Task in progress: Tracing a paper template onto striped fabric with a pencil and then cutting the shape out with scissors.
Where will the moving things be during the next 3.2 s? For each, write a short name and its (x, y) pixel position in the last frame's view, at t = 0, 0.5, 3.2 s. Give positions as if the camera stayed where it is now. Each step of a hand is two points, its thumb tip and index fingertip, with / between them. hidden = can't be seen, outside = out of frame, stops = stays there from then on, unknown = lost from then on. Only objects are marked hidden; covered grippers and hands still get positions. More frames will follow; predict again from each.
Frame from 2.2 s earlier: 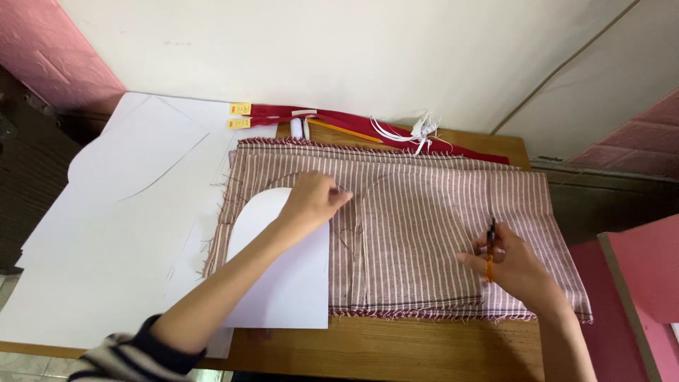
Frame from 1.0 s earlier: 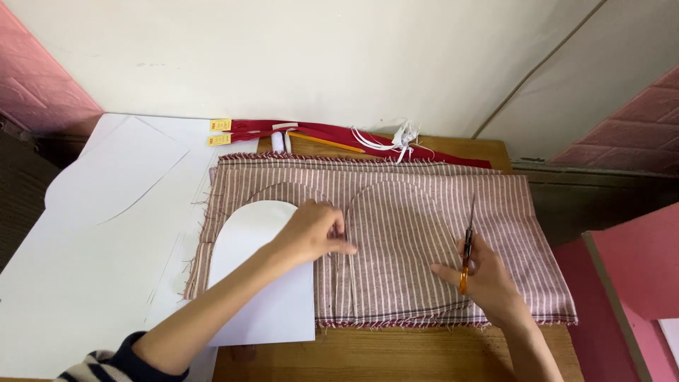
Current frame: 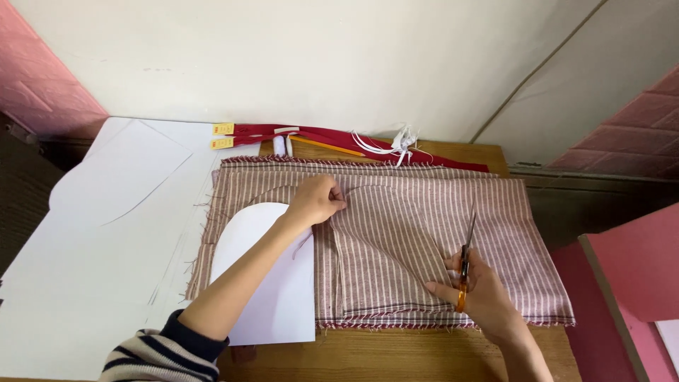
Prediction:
orange-handled scissors: (466, 255) (484, 220) (436, 238)
loose reddish thread strand: (310, 233) (323, 210) (307, 248)
left hand: (347, 206)/(341, 207) (306, 194)/(302, 194) (439, 370)/(436, 337)
right hand: (431, 284)/(444, 265) (468, 252)/(491, 242) (458, 239)/(459, 228)

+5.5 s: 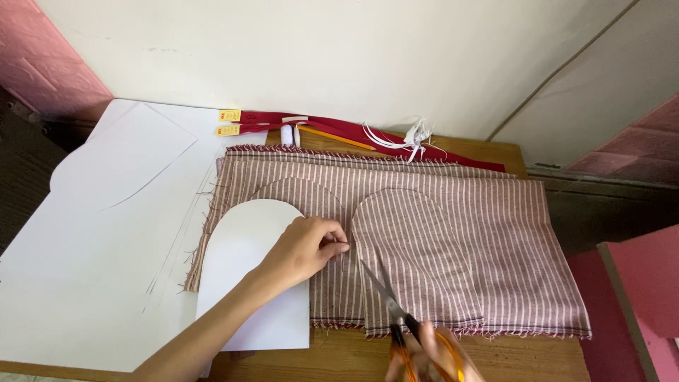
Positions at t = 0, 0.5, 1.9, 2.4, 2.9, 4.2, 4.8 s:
orange-handled scissors: (399, 316) (374, 296) (373, 291) (537, 244) (524, 286) (501, 286) (501, 286)
loose reddish thread strand: (349, 243) (348, 246) (307, 238) (176, 221) stops
left hand: (349, 249)/(345, 250) (348, 252)/(346, 252) (305, 242)/(307, 239) (272, 227)/(273, 224) (378, 198)/(383, 200) (376, 202)/(375, 184) (375, 332)/(370, 305)
right hand: (408, 342)/(394, 356) (375, 300)/(368, 347) (387, 294)/(366, 314) (535, 257)/(493, 257) (477, 304)/(499, 290) (453, 308)/(476, 288) (456, 304)/(479, 283)

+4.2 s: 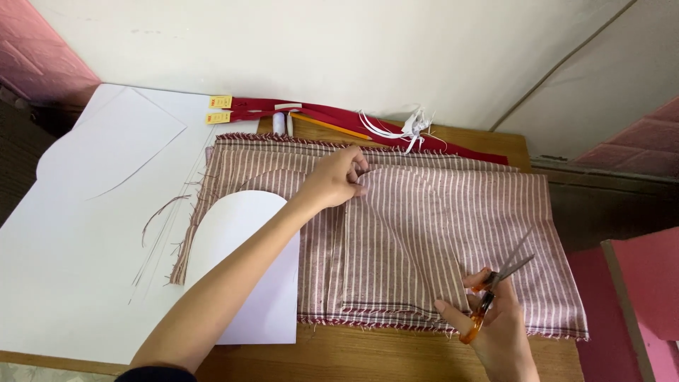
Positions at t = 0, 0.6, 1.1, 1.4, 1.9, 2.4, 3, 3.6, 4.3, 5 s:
orange-handled scissors: (492, 283) (492, 283) (500, 250) (482, 230) (442, 172) (447, 167) (480, 227) (476, 344) (506, 339) (479, 347)
left hand: (365, 194)/(365, 174) (360, 327)/(355, 300) (341, 307)/(353, 295) (349, 249)/(335, 233) (346, 302)/(355, 298) (342, 295)/(352, 293) (341, 317)/(338, 305) (337, 300)/(337, 304) (369, 328)/(358, 295) (337, 308)/(344, 306)
right hand: (442, 304)/(466, 284) (445, 301)/(469, 280) (456, 265)/(472, 253) (451, 253)/(469, 230) (423, 191)/(448, 169) (433, 184)/(451, 168) (450, 228)/(467, 218) (448, 326)/(462, 301) (487, 311)/(495, 309) (448, 338)/(454, 314)

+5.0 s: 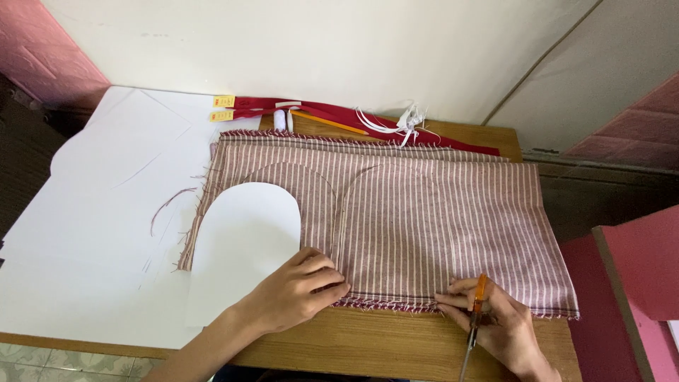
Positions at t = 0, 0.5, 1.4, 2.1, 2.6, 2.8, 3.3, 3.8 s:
orange-handled scissors: (474, 324) (470, 332) (467, 338) (473, 340) (508, 305) (539, 270) (506, 245) (561, 231)
left hand: (338, 290)/(345, 288) (343, 299)/(346, 294) (341, 314)/(341, 296) (364, 300)/(358, 305) (427, 248)/(433, 200) (428, 234)/(431, 191) (427, 237)/(426, 186) (465, 256)/(456, 202)
right hand: (444, 318)/(450, 294) (445, 321)/(454, 294) (444, 326)/(451, 299) (454, 327)/(461, 302) (476, 316)/(493, 299) (508, 280)/(491, 254) (486, 252)/(470, 237) (556, 226)/(509, 222)

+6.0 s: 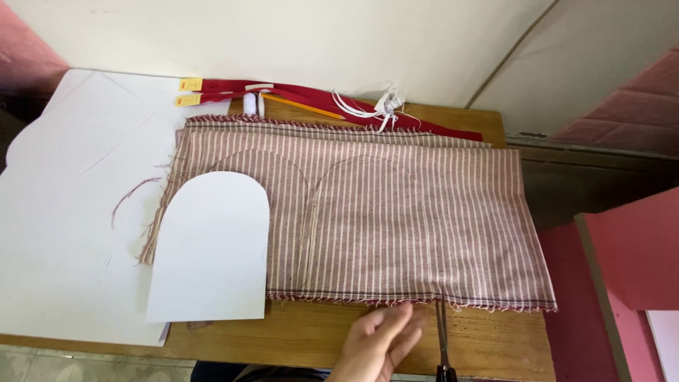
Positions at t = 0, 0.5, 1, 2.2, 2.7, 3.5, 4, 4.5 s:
orange-handled scissors: hidden hidden (557, 333) (287, 328) (295, 332) (284, 329) stops
left hand: (403, 309)/(414, 311) (397, 294)/(394, 303) (313, 213)/(308, 205) (324, 184)/(314, 187) stops

